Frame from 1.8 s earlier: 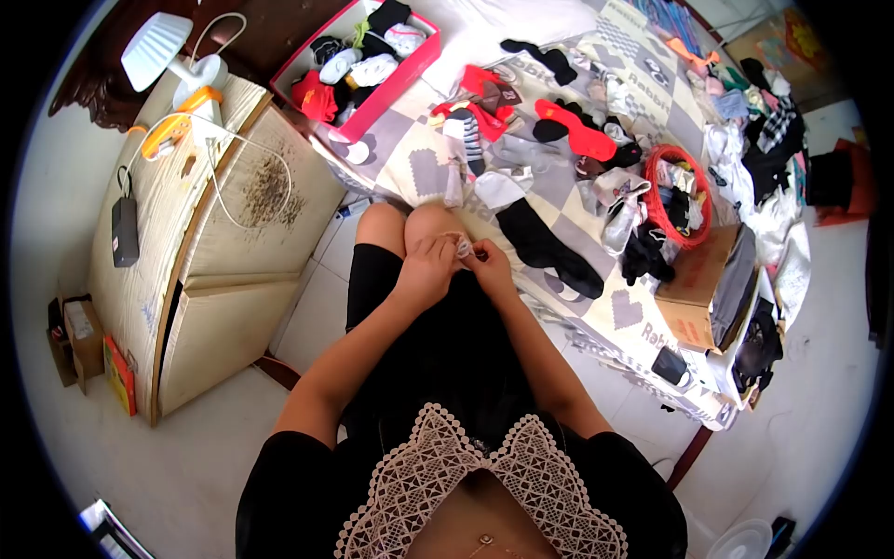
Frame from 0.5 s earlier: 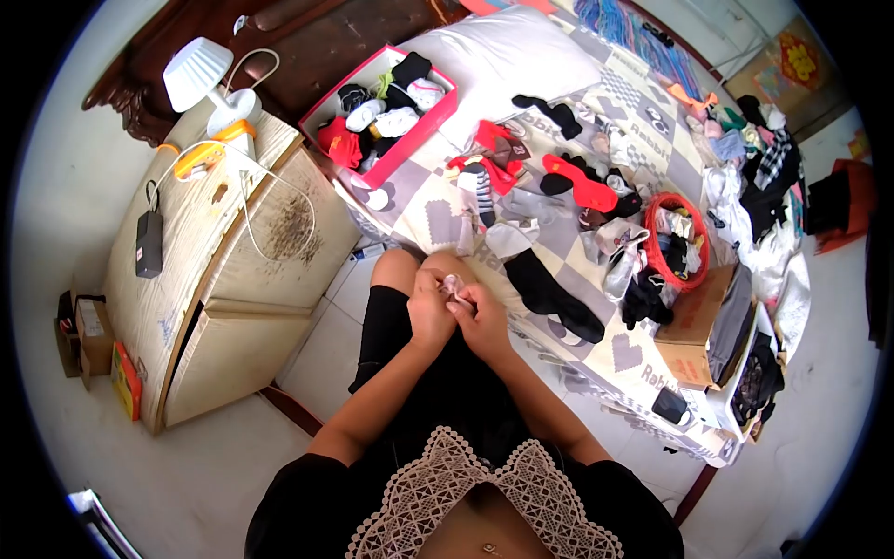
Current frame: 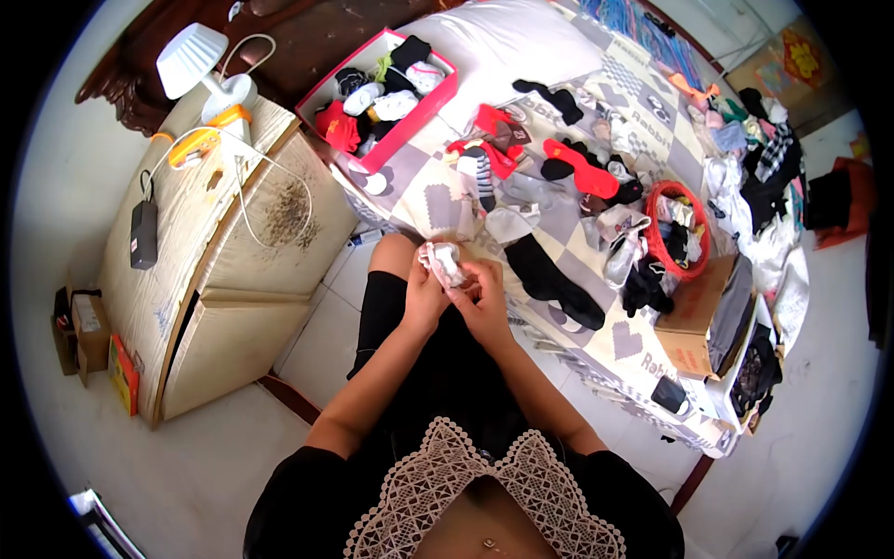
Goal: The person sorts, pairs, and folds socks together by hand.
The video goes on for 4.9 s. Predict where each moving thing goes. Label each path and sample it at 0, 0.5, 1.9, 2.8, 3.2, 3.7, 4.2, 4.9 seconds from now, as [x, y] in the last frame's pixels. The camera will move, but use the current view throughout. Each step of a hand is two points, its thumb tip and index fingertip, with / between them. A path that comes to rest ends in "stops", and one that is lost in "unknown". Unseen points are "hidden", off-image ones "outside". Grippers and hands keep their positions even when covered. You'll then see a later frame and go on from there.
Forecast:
pale pink rolled socks: [443, 263] [464, 261] hidden hidden hidden hidden hidden hidden
plain white sock: [623, 257] [623, 257] [623, 265] [534, 243] [536, 240] [501, 201] [488, 204] [488, 204]
short black sock: hidden hidden [651, 290] [621, 267] [654, 278] stops
white sock with red and blue cuff: hidden hidden hidden [642, 253] [643, 247] [600, 254] [505, 253] [489, 265]
cream sock with pink stripes: [612, 226] [612, 226] [612, 226] [612, 226] [612, 226] [612, 226] [612, 226] [546, 241]
left hand: [443, 260]/[440, 244] [470, 274]/[466, 252] [518, 300]/[524, 296] [540, 251]/[545, 249] [540, 267]/[539, 257] [504, 209]/[494, 202] [495, 245]/[494, 246] [477, 252]/[482, 250]
right hand: [455, 286]/[464, 266] [479, 287]/[486, 263] [627, 256]/[639, 265] [597, 275]/[602, 272] [623, 256]/[634, 252] [599, 269]/[596, 262] [575, 258]/[584, 249] [566, 249]/[569, 239]

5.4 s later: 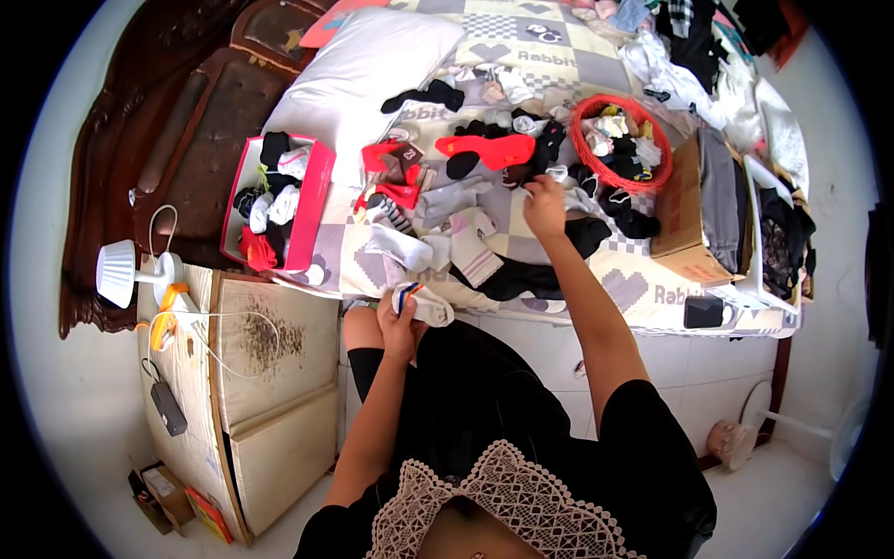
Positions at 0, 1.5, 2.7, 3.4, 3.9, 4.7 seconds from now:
plain white sock: [400, 247] [400, 247] [398, 248] [463, 207] stops
white sock with red and blue cuff: [425, 303] [439, 301] [453, 233] hidden hidden hidden
cream sock with pink stripes: [472, 247] [472, 247] [520, 225] [531, 235] stops
pale sock with dark striped sole: [391, 214] [391, 214] [391, 214] [439, 297] [435, 313] [414, 291]
plain brown sock: [518, 176] [556, 215] stops
left hand: [409, 296]/[416, 289] [431, 292]/[440, 287] [394, 271]/[373, 268] [430, 311]/[432, 304] [383, 325]/[385, 316] [353, 246]/[356, 235]
right hand: [529, 199]/[528, 187] [453, 309]/[448, 296] [531, 252]/[534, 234] [463, 270]/[441, 277] [466, 309]/[453, 289] [439, 308]/[439, 303]

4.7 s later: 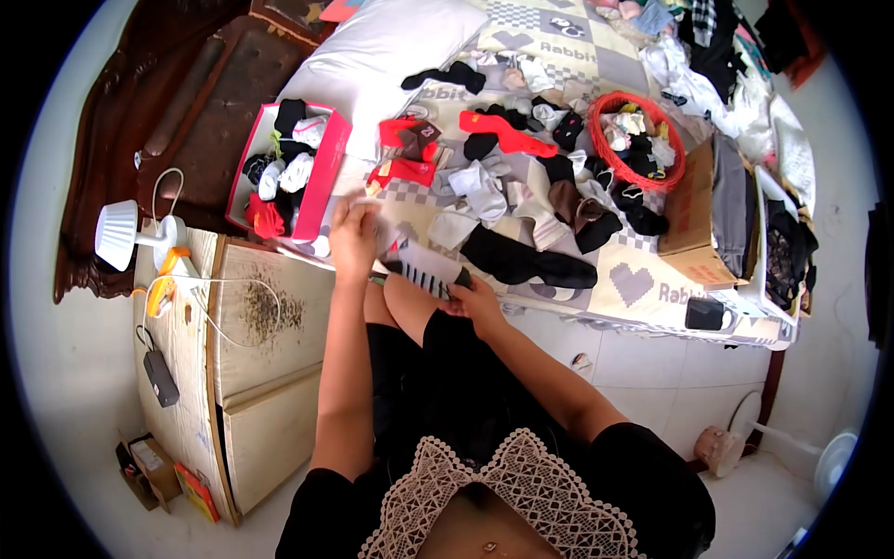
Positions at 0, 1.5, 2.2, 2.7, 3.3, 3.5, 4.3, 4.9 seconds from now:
pale sock with dark striped sole: [425, 267] [426, 244] [426, 244] [426, 244] [431, 253] stops
matching pale sock with striped sole: hidden [494, 68] [486, 224] [486, 309] [501, 276] [505, 268] hidden hidden
left hand: [369, 216]/[373, 205] [419, 207]/[414, 190] [455, 213]/[461, 204] [378, 265]/[387, 269] [396, 213]/[394, 212] [365, 218]/[362, 218] [407, 246]/[400, 248] [399, 249]/[392, 243]
right hand: [450, 286]/[450, 281] [485, 80]/[487, 76] [504, 217]/[498, 201] [502, 299]/[505, 302] [522, 271]/[518, 266] [519, 258]/[516, 254] [454, 274]/[449, 269] [448, 259]/[462, 245]

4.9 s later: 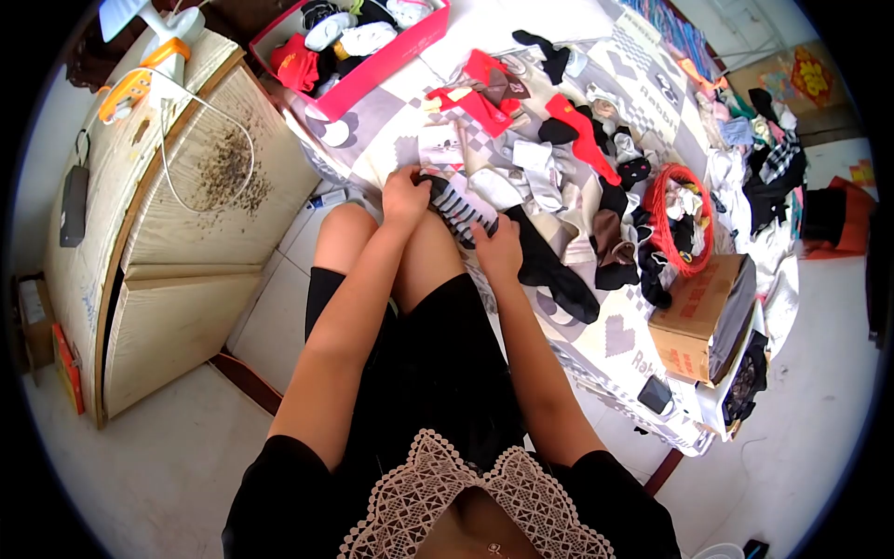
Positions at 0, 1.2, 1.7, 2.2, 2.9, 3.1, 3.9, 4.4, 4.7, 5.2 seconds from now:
pale sock with dark striped sole: [460, 207] [433, 249] [433, 245] [432, 242] [435, 246] [434, 244] [437, 246] [439, 251] [438, 250] [432, 254]
left hand: [425, 183]/[419, 173] [404, 279]/[414, 270] [406, 282]/[414, 268] [411, 286]/[431, 258] [421, 280]/[412, 281] [412, 283]/[403, 280] [424, 269]/[423, 258] [429, 273]/[430, 256] [427, 272]/[420, 252] [416, 259]/[407, 255]
right hand: [476, 223]/[495, 216] [460, 310]/[469, 272] [462, 295]/[460, 285] [464, 288]/[452, 274] [445, 268]/[455, 283] [446, 263]/[455, 280] [444, 268]/[447, 260] [440, 278]/[446, 261] [437, 270]/[444, 262] [433, 280]/[440, 258]

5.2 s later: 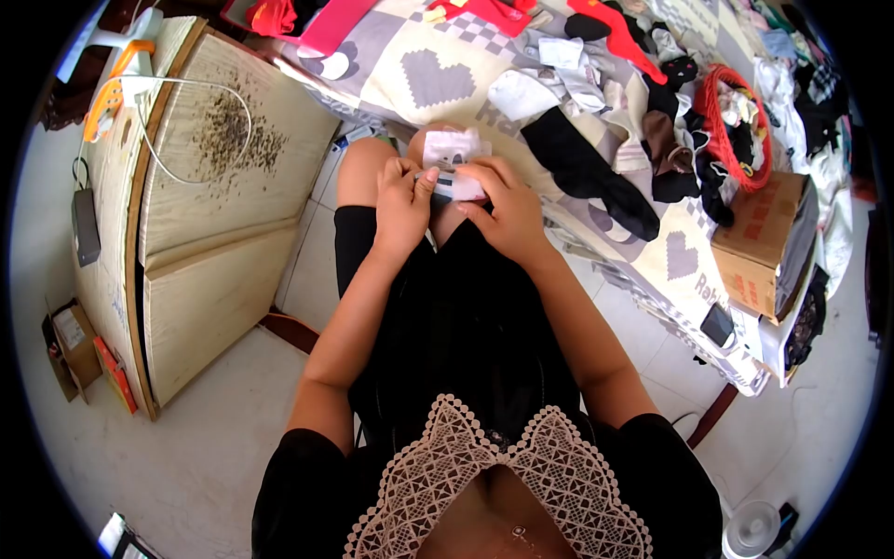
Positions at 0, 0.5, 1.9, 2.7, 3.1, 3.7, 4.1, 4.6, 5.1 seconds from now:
pale sock with dark striped sole: [455, 169] [466, 174] [481, 189] [483, 196] [494, 195] [475, 198] [464, 190] [485, 203] [443, 193]
left hand: [441, 179]/[431, 176] [459, 195]/[456, 167] [470, 198]/[472, 182] [483, 215]/[473, 181] [499, 220]/[489, 196] [465, 195]/[470, 168] [455, 179]/[451, 156] [502, 226]/[494, 196] [440, 189]/[438, 163]
right hand: [461, 199]/[465, 173] [462, 187]/[474, 172] [492, 175]/[487, 169] [503, 174]/[489, 157] [515, 159]/[521, 163] [529, 167]/[521, 171] [505, 159]/[483, 164] [512, 189]/[512, 190] [469, 226]/[468, 177]

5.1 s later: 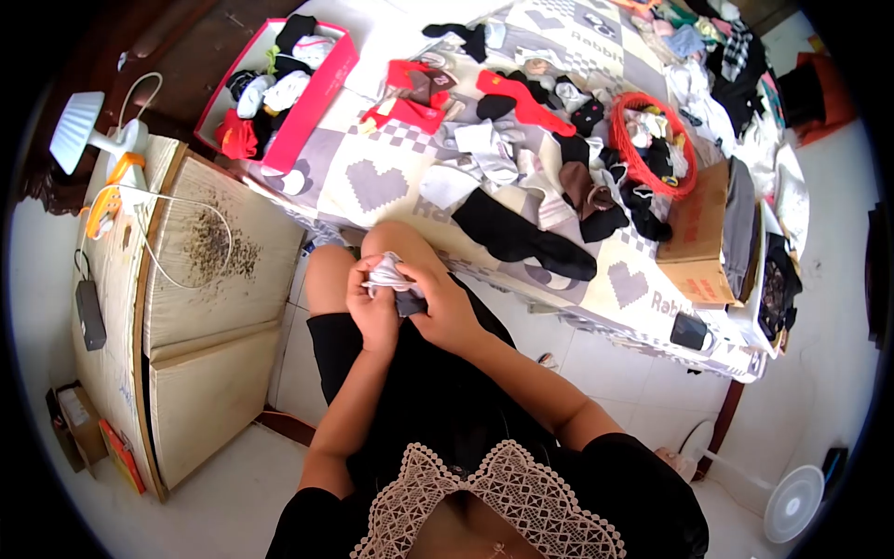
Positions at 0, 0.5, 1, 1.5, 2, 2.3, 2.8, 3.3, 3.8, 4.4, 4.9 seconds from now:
pale sock with dark striped sole: [395, 282] [429, 247] [394, 247] [264, 67] stops
red sock with gold emblem: [404, 74] [404, 74] [404, 74] [404, 74] [405, 74] [421, 46] [412, 100] [394, 160] [404, 225] [362, 228] [381, 239]
long red sock with gold emblem: [525, 103] [525, 103] [525, 103] [525, 103] [525, 103] [525, 103] [525, 103] [539, 106] [494, 156] [398, 244] [463, 217]
left hand: [387, 279]/[381, 259] [389, 266]/[372, 244] [406, 249]/[380, 224] [295, 67]/[270, 58] [406, 82]/[404, 82] [419, 53]/[420, 53] [392, 92]/[380, 69] [384, 157]/[354, 113] [383, 215]/[385, 201] [357, 236]/[384, 218] [334, 238]/[364, 216]
right hand: [413, 305]/[403, 266] [430, 259]/[432, 231] [428, 256]/[423, 241] [477, 212]/[475, 204] [475, 216]/[475, 205] [476, 216]/[475, 206] [530, 150]/[530, 142] [550, 125]/[551, 100] [512, 172]/[520, 107] [388, 281]/[411, 232] [489, 191]/[463, 181]

